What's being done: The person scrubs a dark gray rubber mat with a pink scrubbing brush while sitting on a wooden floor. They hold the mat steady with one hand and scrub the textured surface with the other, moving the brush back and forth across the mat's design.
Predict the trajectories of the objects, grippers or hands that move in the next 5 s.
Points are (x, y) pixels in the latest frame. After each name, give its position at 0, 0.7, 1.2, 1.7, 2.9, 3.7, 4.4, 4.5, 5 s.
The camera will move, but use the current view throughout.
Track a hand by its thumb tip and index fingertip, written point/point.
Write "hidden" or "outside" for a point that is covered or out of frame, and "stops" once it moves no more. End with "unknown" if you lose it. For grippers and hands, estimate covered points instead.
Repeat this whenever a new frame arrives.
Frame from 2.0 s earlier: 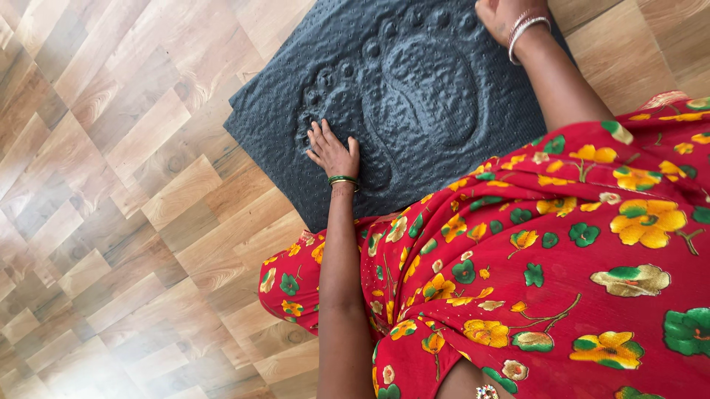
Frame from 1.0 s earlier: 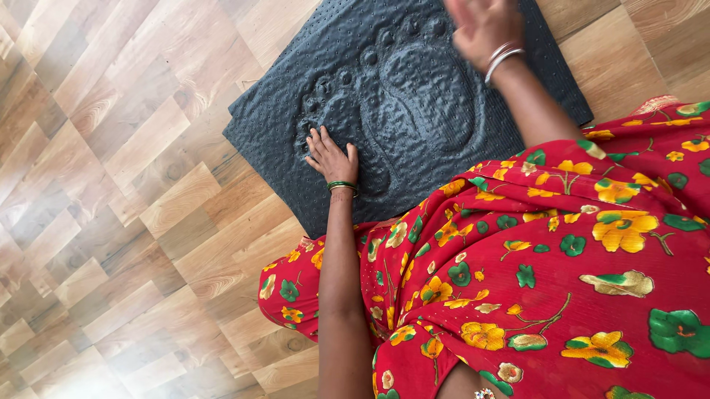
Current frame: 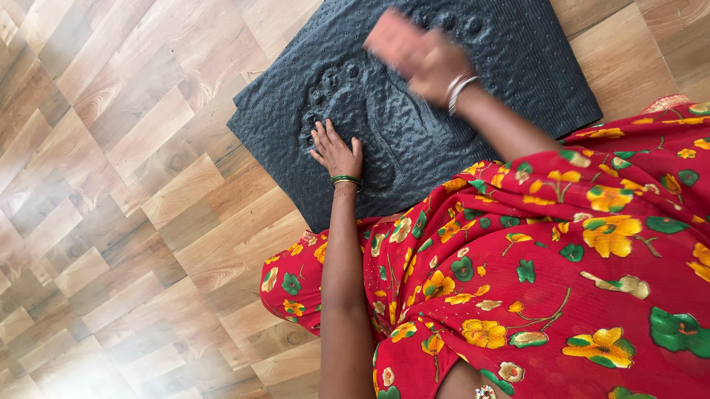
pink scrubbing brush: (397, 42) (375, 85) (490, 11) (513, 3) (382, 146) (436, 27) (364, 164) (366, 141) (430, 39)
left hand: (353, 140)/(325, 121) (352, 141)/(323, 122) (350, 142)/(323, 123) (351, 142)/(323, 124) (352, 138)/(326, 121) (313, 131)/(322, 121) stops
right hand: (414, 78)/(397, 50) (398, 112)/(375, 86) (487, 14)/(498, 11) (502, 20)/outside (408, 167)/(381, 150) (445, 63)/(437, 32) (387, 186)/(359, 168) (391, 161)/(367, 146) (433, 75)/(431, 45)

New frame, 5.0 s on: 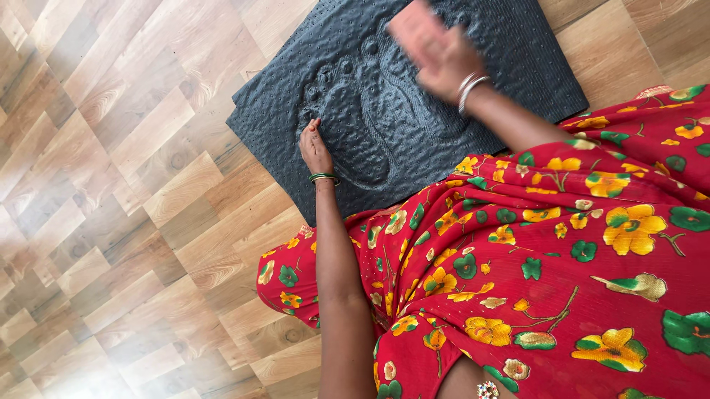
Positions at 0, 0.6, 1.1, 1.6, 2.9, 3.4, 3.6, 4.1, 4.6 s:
pink scrubbing brush: (420, 34) (389, 59) (404, 40) (381, 74) (344, 86) (276, 128) (348, 77) (262, 119) (337, 36)
left hand: (311, 128)/(318, 120) (314, 129)/(320, 121) (315, 128)/(320, 121) (348, 123)/(334, 113) (362, 119)/(333, 87) (308, 135)/(266, 135) (370, 114)/(345, 90) (295, 130)/(254, 129) (366, 71)/(339, 62)
right hand: (425, 71)/(422, 41) (404, 85)/(391, 62) (410, 78)/(404, 49) (387, 112)/(390, 73) (409, 86)/(405, 60) stops

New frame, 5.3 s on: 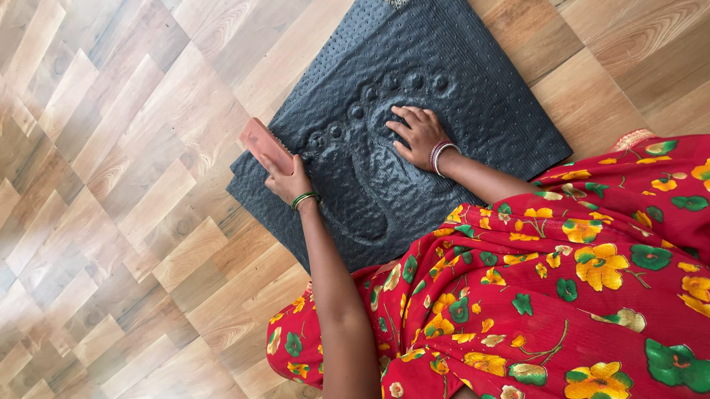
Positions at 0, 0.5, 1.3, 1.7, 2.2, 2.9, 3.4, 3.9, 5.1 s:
pink scrubbing brush: (267, 149) (367, 42) (271, 156) (354, 47) (322, 75) (268, 196) (272, 165) (359, 46) (283, 219)
left hand: (296, 155)/(257, 155) (394, 77)/(355, 47) (300, 166)/(262, 164) (379, 74)/(338, 51) (346, 94)/(307, 77) (299, 201)/(258, 206) (304, 165)/(261, 173) (391, 71)/(345, 45) (313, 218)/(276, 228)

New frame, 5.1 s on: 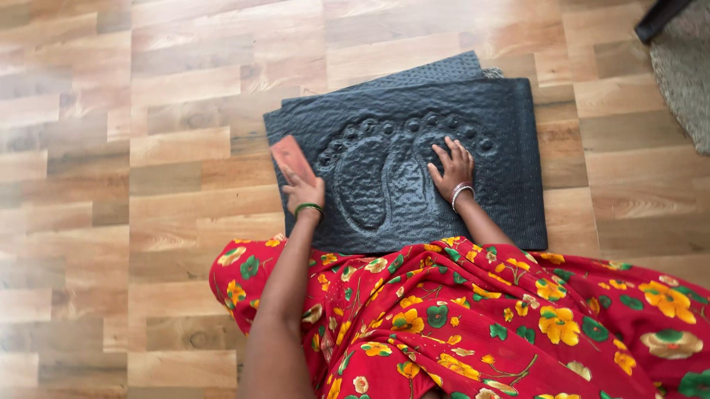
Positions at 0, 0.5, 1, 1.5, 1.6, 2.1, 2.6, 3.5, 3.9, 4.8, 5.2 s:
pink scrubbing brush: (293, 162) (326, 173) (289, 161) (389, 179) (386, 175) (395, 175) (392, 172) (464, 125) (469, 127) (487, 124) (375, 179)
left hand: (319, 179)/(281, 166) (347, 196)/(311, 173) (316, 175)/(276, 167) (392, 212)/(371, 171) (398, 208)/(370, 171) (383, 178)/(375, 164) (347, 169)/(328, 152) (358, 174)/(335, 150) (357, 172)/(334, 148) (350, 157)/(332, 148) (351, 154)/(332, 147)
right hand: (429, 165)/(435, 146) (430, 167)/(433, 148) (431, 165)/(433, 145) (434, 163)/(437, 146) (431, 161)/(434, 147) (389, 196)/(393, 165) (384, 202)/(388, 163) (457, 147)/(463, 115) (455, 152)/(466, 116) (472, 150)/(481, 114) (387, 207)/(375, 184)

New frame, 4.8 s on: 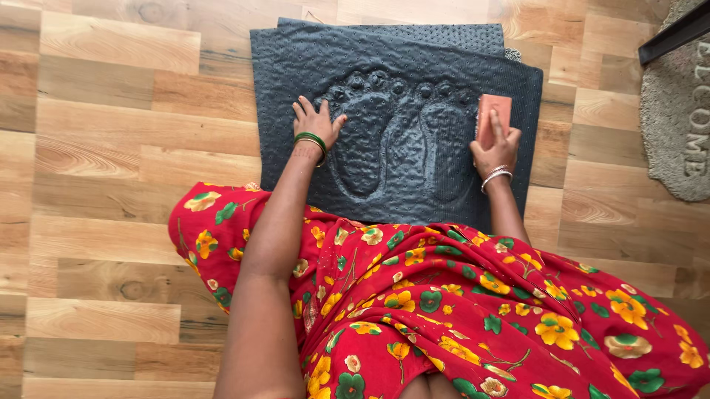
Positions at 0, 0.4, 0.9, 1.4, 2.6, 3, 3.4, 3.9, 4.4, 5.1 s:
pink scrubbing brush: (494, 122) (371, 149) (416, 123) (424, 127) (373, 147) (361, 158) (474, 130) (376, 154) (483, 123) (389, 142)
right hand: (471, 144)/(491, 110) (377, 183)/(371, 154) (411, 149)/(415, 126) (416, 155)/(421, 125) (375, 181)/(373, 154) (371, 186)/(363, 160) (454, 148)/(474, 117) (376, 185)/(369, 150) (465, 143)/(483, 114) (385, 173)/(383, 139)

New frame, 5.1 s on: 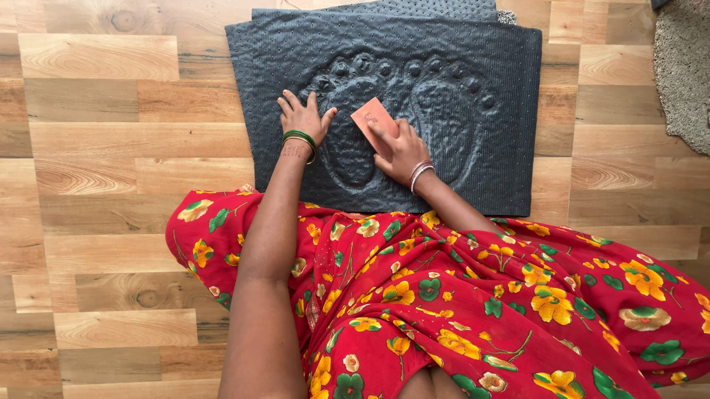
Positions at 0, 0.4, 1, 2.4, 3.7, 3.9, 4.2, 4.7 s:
pink scrubbing brush: (376, 126) (377, 125) (494, 97) (448, 95) (438, 99) (388, 131) (422, 103) (496, 96)
right hand: (377, 159)/(370, 124) (379, 155)/(374, 122) (471, 116)/(496, 88) (436, 124)/(451, 92) (429, 131)/(436, 100) (390, 162)/(379, 125) (413, 136)/(417, 101) (473, 119)/(499, 85)

